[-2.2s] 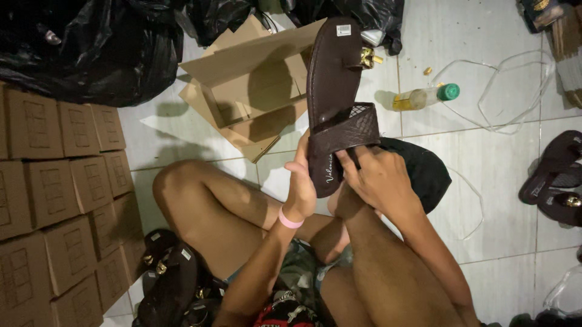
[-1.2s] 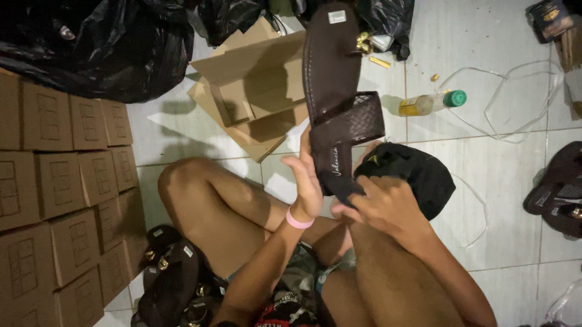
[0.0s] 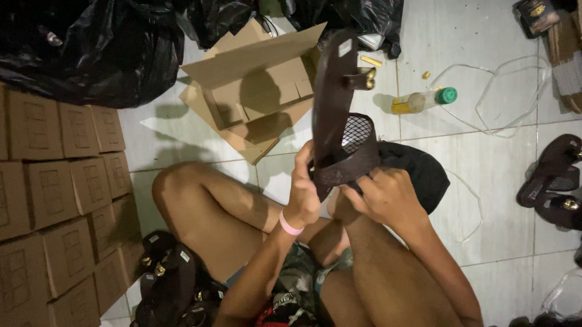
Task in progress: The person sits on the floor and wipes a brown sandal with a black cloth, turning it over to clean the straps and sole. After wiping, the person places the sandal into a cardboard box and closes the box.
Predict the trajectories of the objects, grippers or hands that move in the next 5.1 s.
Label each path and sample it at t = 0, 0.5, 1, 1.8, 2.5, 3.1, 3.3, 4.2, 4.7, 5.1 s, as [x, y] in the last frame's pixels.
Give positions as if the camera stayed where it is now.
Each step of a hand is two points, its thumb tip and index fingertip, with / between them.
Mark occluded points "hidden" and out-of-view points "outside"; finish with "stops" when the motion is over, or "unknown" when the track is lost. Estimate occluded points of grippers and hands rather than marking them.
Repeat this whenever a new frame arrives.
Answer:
brown sandal with gold toe ring: [336, 116] [335, 117] [320, 130] [336, 152] [331, 164] [333, 173] [336, 176] [343, 175] [334, 182] [331, 180]
black wiping cloth: [356, 184] [360, 199] [380, 181] [371, 159] [374, 189] [395, 164] [401, 170] [402, 138] [394, 159] [386, 160]
left hand: [301, 183]/[314, 139] [319, 193]/[319, 146] [318, 195]/[305, 146] [329, 206]/[317, 161] [313, 190]/[311, 168] [308, 203]/[312, 176] [312, 203]/[318, 178] [316, 198]/[320, 175] [311, 201]/[317, 183] [307, 205]/[309, 183]
right hand: [345, 189]/[359, 183] [347, 208]/[371, 206] [362, 191]/[386, 186] [349, 195]/[381, 171] [367, 219]/[389, 201] [385, 188]/[418, 181] [390, 198]/[418, 184] [385, 150]/[401, 148] [385, 164]/[397, 166] [382, 169]/[395, 165]

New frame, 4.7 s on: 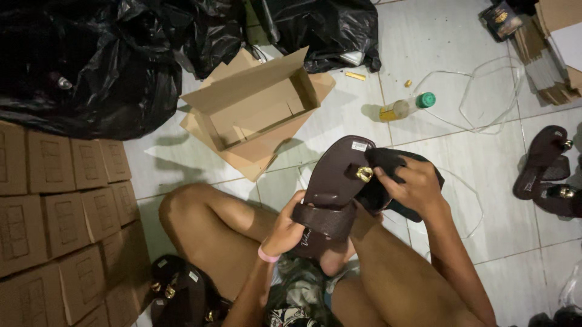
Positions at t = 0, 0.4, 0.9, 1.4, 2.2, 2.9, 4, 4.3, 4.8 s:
brown sandal with gold toe ring: [333, 191] [329, 190] [201, 275] [191, 321] [255, 180] [344, 139] [362, 149] [348, 144] [337, 132]
brown sandal with gold toe ring: hidden hidden hidden hidden [179, 314] [141, 323] [275, 137] [274, 136] [258, 140]
black wiping cloth: [387, 163] [380, 165] [462, 196] [450, 181] stops
left hand: [312, 211]/[317, 194] [309, 216]/[309, 195] [184, 307]/[175, 289] outside [278, 227]/[253, 203] outside/[120, 305] [250, 163]/[246, 148] [244, 156]/[242, 143] [315, 201]/[304, 164]
right hand: [379, 169]/[391, 170] [377, 174]/[389, 169] [444, 187]/[458, 179] [309, 146]/[305, 120] [294, 185]/[272, 164] [346, 158]/[343, 152] [367, 178]/[367, 165] [352, 167]/[349, 150] [328, 175]/[319, 155]

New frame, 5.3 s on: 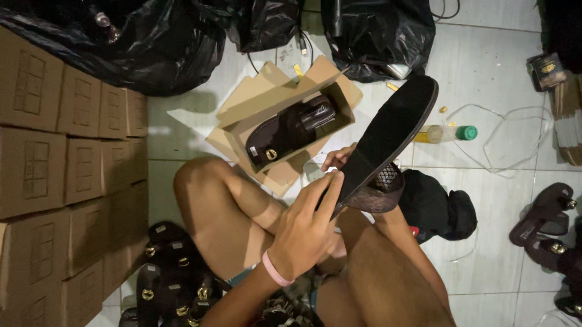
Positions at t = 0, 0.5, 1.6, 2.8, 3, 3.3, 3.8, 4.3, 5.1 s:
brown sandal with gold toe ring: [384, 145] [385, 150] [363, 172] [375, 177] [376, 176] [374, 177] [364, 169] [295, 129] [256, 113]
cardboard shoe box: [289, 127] [289, 127] [289, 127] [289, 127] [289, 127] [289, 127] [289, 127] [289, 127] [255, 106]
left hand: [330, 216]/[335, 173] [336, 224]/[337, 179] [303, 195]/[323, 187] [331, 194]/[331, 187] [326, 194]/[334, 185] [322, 197]/[333, 185] [311, 210]/[302, 168] [268, 160]/[264, 142] [236, 161]/[214, 145]
right hand: [352, 164]/[338, 158] [351, 174]/[345, 167] [393, 175]/[440, 131] [401, 205]/[458, 160] [408, 202]/[441, 149] [411, 203]/[431, 145] [393, 178]/[418, 129] [340, 138]/[339, 125] [337, 128]/[341, 84]

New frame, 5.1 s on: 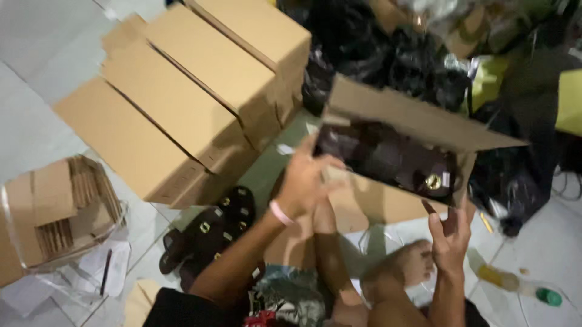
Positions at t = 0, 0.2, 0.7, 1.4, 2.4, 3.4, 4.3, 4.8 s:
brown sandal with gold toe ring: [387, 159] [327, 21] outside outside hidden hidden hidden hidden
cardboard shoe box: [396, 153] [344, 23] outside [268, 23] stops
cardboard shoe box: [387, 207] [387, 207] [387, 207] [387, 207] [451, 176] [407, 210] [415, 212] [408, 194]
left hand: [341, 182]/[336, 161] [257, 46]/[252, 18] [289, 65]/[277, 10] [356, 190]/[367, 182] [344, 253]/[373, 231] [369, 192]/[380, 187] [384, 198]/[380, 189] [353, 143]/[360, 147]
right hand: [429, 212]/[451, 184] [392, 160]/[408, 115] [335, 208]/[326, 190] [396, 196]/[395, 185] [406, 234]/[409, 234] [407, 212]/[410, 221] [434, 227]/[450, 223] [432, 234]/[453, 240]

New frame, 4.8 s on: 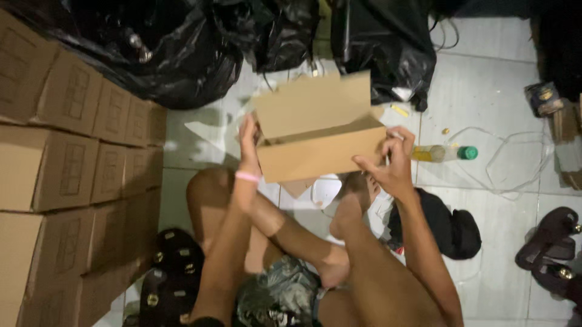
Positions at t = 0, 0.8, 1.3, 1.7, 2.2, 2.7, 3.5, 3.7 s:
cardboard shoe box: [320, 134] [302, 126] stops
brown sandal with gold toe ring: hidden hidden hidden hidden [242, 295] [239, 282] [386, 164] [385, 175]
brown sandal with gold toe ring: hidden hidden hidden hidden [218, 312] [230, 311] [322, 301] [299, 296]
left hand: [244, 112]/[256, 110] [210, 271]/[167, 266] [218, 283]/[186, 267] [196, 295]/[160, 285] [231, 323]/[192, 321] outside/[214, 317] [305, 293]/[317, 267] [225, 293]/[218, 266]
right hand: [362, 152]/[381, 146] [337, 169]/[344, 150] [338, 178]/[336, 166] [337, 181]/[331, 170] [260, 257]/[236, 264] [259, 285]/[205, 289] [379, 147]/[364, 118] [388, 173]/[384, 150]

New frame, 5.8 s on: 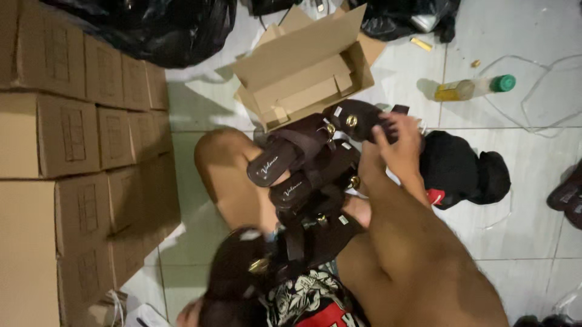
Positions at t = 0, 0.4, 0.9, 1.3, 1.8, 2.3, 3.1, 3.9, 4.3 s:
brown sandal with gold toe ring: [368, 123] [368, 123] [372, 124] [405, 123] stops
brown sandal with gold toe ring: [289, 150] [289, 150] [295, 145] [304, 130] [272, 124] [222, 180] [225, 155] stops
brown sandal with gold toe ring: hidden hidden hidden [355, 114] [353, 117] [363, 115] [358, 117] [338, 137] [339, 141]
brown sandal with gold toe ring: [232, 277] [306, 224] [317, 237] stops
left hand: [221, 300]/[180, 299] [292, 238]/[281, 197] [303, 170]/[301, 166] [308, 184]/[298, 189] [305, 166]/[277, 154] [245, 204]/[236, 196] [273, 199]/[264, 185] [283, 155]/[291, 143] [279, 162]/[289, 150]
right hand: [376, 130]/[383, 117] [380, 136]/[392, 116] [367, 141]/[374, 120] [370, 177]/[367, 125] [347, 165]/[349, 124] [359, 165]/[363, 120] [385, 140]/[424, 84] [392, 133]/[456, 103] [390, 136]/[476, 117]

